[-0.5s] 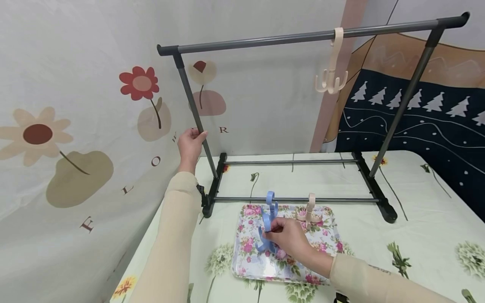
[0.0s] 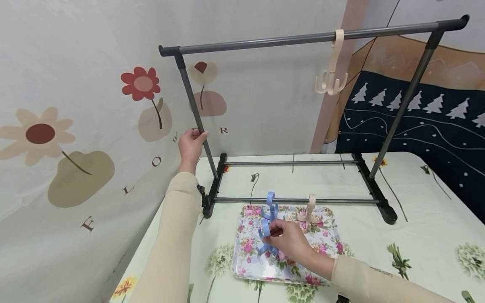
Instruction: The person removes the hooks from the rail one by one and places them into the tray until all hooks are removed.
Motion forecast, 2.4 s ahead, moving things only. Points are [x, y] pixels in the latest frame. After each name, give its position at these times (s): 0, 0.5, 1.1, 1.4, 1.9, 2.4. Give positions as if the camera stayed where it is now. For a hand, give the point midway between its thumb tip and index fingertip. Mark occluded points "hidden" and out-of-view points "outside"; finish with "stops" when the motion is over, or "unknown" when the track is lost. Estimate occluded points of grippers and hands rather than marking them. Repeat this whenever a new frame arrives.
right hand: [257, 238] [260, 236] [272, 230] [279, 222] [292, 188] [316, 144]

